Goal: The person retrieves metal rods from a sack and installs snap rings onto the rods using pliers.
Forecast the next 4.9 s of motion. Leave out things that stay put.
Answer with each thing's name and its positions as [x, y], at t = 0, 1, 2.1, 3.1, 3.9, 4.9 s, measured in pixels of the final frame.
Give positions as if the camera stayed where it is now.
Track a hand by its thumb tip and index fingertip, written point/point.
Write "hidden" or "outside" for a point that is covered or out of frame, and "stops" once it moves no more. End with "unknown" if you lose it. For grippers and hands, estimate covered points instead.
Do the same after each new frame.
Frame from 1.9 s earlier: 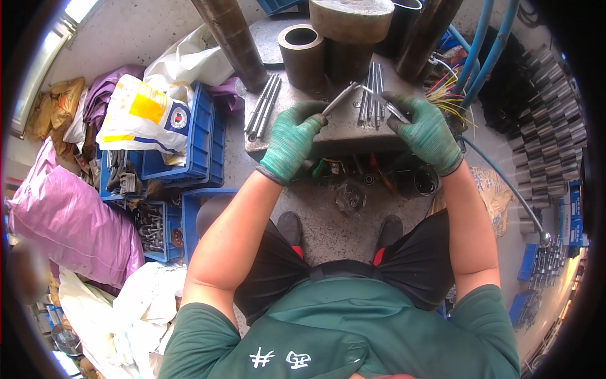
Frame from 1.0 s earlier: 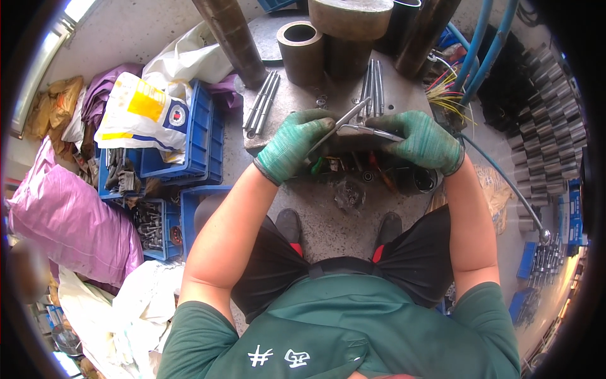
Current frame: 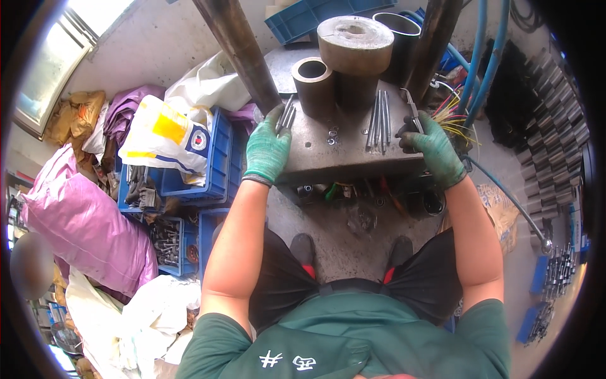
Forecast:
snap ring pliers: [413, 112] [397, 114] [410, 115] [375, 134] [364, 146] [363, 144]
steel rod: hidden hidden [332, 129] [326, 117] [332, 122] [334, 121]
left hand: [287, 130]/[285, 113] [285, 128]/[279, 115] [322, 142]/[324, 130] [327, 133]/[325, 127] [331, 138]/[329, 130] [335, 137]/[334, 129]
right hand: [405, 136]/[402, 123] [397, 126]/[403, 111] [399, 121]/[391, 114] [384, 158]/[378, 128] [388, 159]/[371, 136] [386, 157]/[369, 134]

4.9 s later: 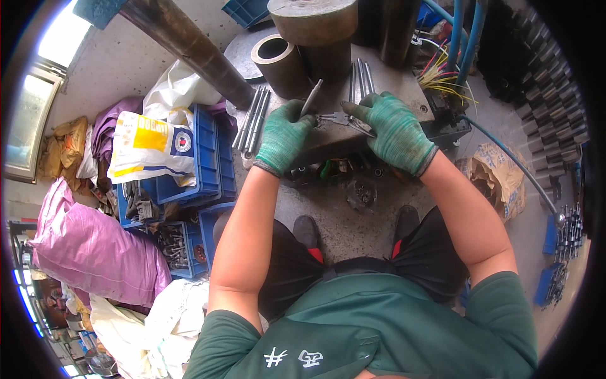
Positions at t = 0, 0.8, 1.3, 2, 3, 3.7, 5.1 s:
snap ring pliers: [345, 119] [347, 121] [347, 121] [348, 122] [372, 117] [358, 134] hidden
steel rod: [310, 99] [311, 99] [311, 99] [311, 100] [336, 109] [335, 113] [277, 105]
left hand: [313, 116]/[312, 108] [314, 119]/[314, 112] [315, 120]/[315, 112] [313, 118]/[316, 111] [322, 140]/[329, 110] [313, 126]/[330, 107] [283, 108]/[289, 97]
right hand: [372, 130]/[350, 107] [375, 128]/[349, 107] [375, 131]/[348, 108] [374, 129]/[352, 107] [384, 137]/[362, 114] [375, 150]/[353, 129] [346, 152]/[343, 135]

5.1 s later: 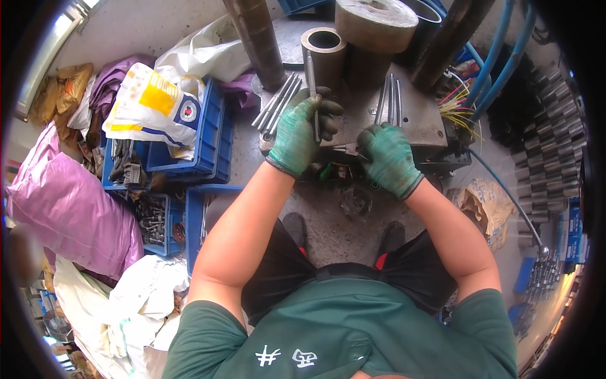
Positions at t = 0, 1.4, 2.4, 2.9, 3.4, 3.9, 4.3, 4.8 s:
snap ring pliers: hidden [372, 122] [405, 110] [392, 142] [387, 144] [422, 104] [407, 103] [398, 101]
steel rod: [312, 95] [317, 92] [356, 103] [367, 126] [355, 136] [285, 82] hidden hidden
steel rod: hidden hidden [402, 107] [402, 107] [402, 107] [402, 107] [402, 107] [409, 91]
left hand: [319, 99]/[325, 90] [337, 111]/[341, 111] [338, 117]/[345, 103] [350, 130]/[357, 122] [349, 128]/[362, 132] [285, 98]/[284, 83] [295, 108]/[296, 104] [298, 108]/[298, 102]
right hand: [362, 157]/[364, 141] [396, 146]/[380, 110] [406, 128]/[404, 102] [401, 155]/[387, 129] [397, 161]/[383, 135] [419, 121]/[421, 101] [406, 115]/[412, 101] [403, 115]/[407, 98]

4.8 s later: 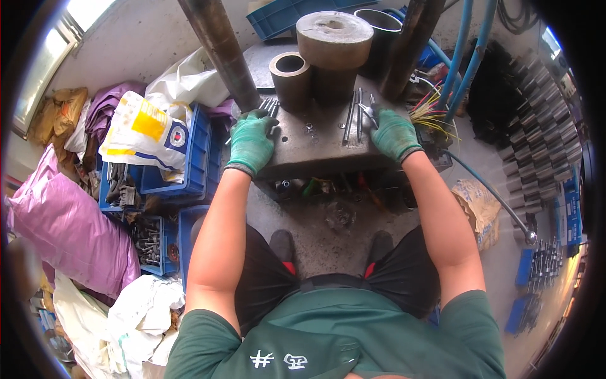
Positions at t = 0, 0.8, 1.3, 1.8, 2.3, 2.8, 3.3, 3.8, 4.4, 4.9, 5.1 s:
snap ring pliers: [369, 114] [384, 112] [386, 116] [392, 117] [388, 120] [345, 149] [339, 148] [350, 136] [375, 136] [351, 162] [348, 162]
steel rod: [372, 102] [319, 130] [334, 133] [331, 147] [341, 159] [291, 117] [289, 118] [306, 115] [330, 130] [337, 141] [333, 141]
left hand: [275, 129]/[275, 123] [304, 143]/[315, 127] [315, 139]/[316, 133] [317, 156]/[316, 139] [315, 161]/[318, 154] [303, 140]/[304, 141] [305, 141]/[304, 142] [305, 139]/[311, 133] [314, 146]/[314, 135] [312, 149]/[328, 140] [310, 153]/[328, 140]
right hand: [375, 126]/[378, 109] [373, 127]/[369, 116] [373, 125]/[368, 114] [378, 125]/[375, 112] [376, 135]/[374, 110] [365, 159]/[349, 134] [359, 159]/[343, 136] [365, 151]/[353, 129] [380, 149]/[371, 128] [363, 175]/[347, 155] [361, 176]/[346, 157]

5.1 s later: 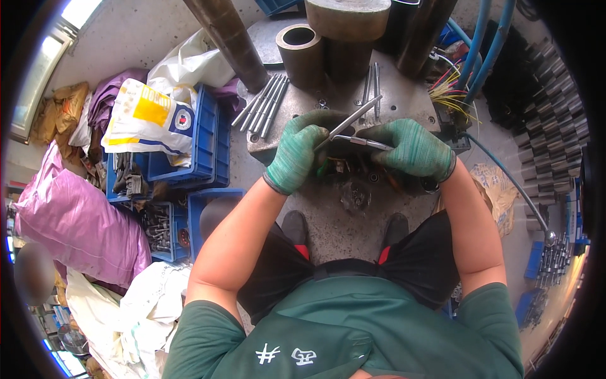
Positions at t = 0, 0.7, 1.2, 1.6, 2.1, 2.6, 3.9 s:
snap ring pliers: [365, 142] [358, 142] [349, 142] [326, 143] [364, 110] [369, 110] [352, 123]
steel rod: [349, 120] [344, 116] [298, 91] [285, 80] [293, 100] [318, 95] [302, 94]
left hand: [322, 132]/[342, 118] [318, 133]/[340, 112] [293, 111]/[303, 84] [291, 108]/[297, 78] [305, 110]/[309, 98] [331, 114]/[336, 114] [319, 114]/[320, 116]
right hand: [379, 158]/[362, 136] [372, 158]/[354, 133] [364, 152]/[356, 132] [346, 151]/[342, 136] [348, 126]/[349, 115] [359, 126]/[357, 109] [379, 131]/[357, 109]

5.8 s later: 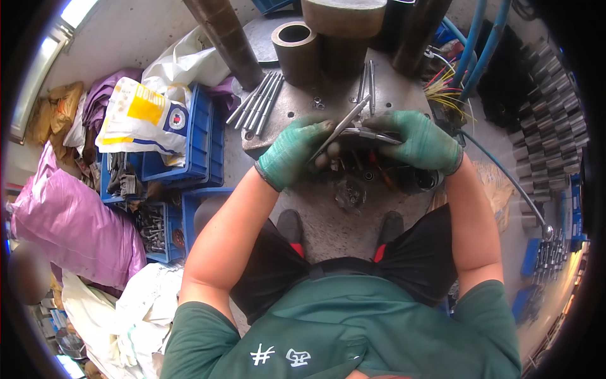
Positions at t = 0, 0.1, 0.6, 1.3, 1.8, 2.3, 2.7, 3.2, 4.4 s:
snap ring pliers: [373, 135] [368, 136] [384, 101] [410, 66] [419, 79] [421, 77] [416, 87] [368, 89] [353, 121]
steel rod: [341, 127] [333, 128] [277, 84] hidden hidden hidden hidden hidden hidden
bunch of steel rods: [257, 102] [257, 102] [257, 102] [262, 99] [236, 128] [211, 244] [207, 231] hidden hidden
steel rod: [361, 88] [361, 88] [361, 88] [361, 88] [361, 88] [361, 88] [361, 88] [361, 88] [339, 96]
left hand: [331, 122]/[344, 126] [323, 117]/[341, 126] [279, 99]/[275, 92] [263, 108]/[253, 90] [248, 136]/[248, 136] [203, 261]/[200, 257] [202, 240]/[196, 234] [289, 99]/[286, 84] [314, 101]/[322, 83]
right hand: [384, 147]/[367, 121] [379, 151]/[362, 124] [391, 130]/[375, 108] [412, 89]/[401, 79] [421, 93]/[411, 86] [413, 89]/[399, 83] [406, 106]/[404, 94] [370, 99]/[374, 87] [362, 129]/[358, 111]

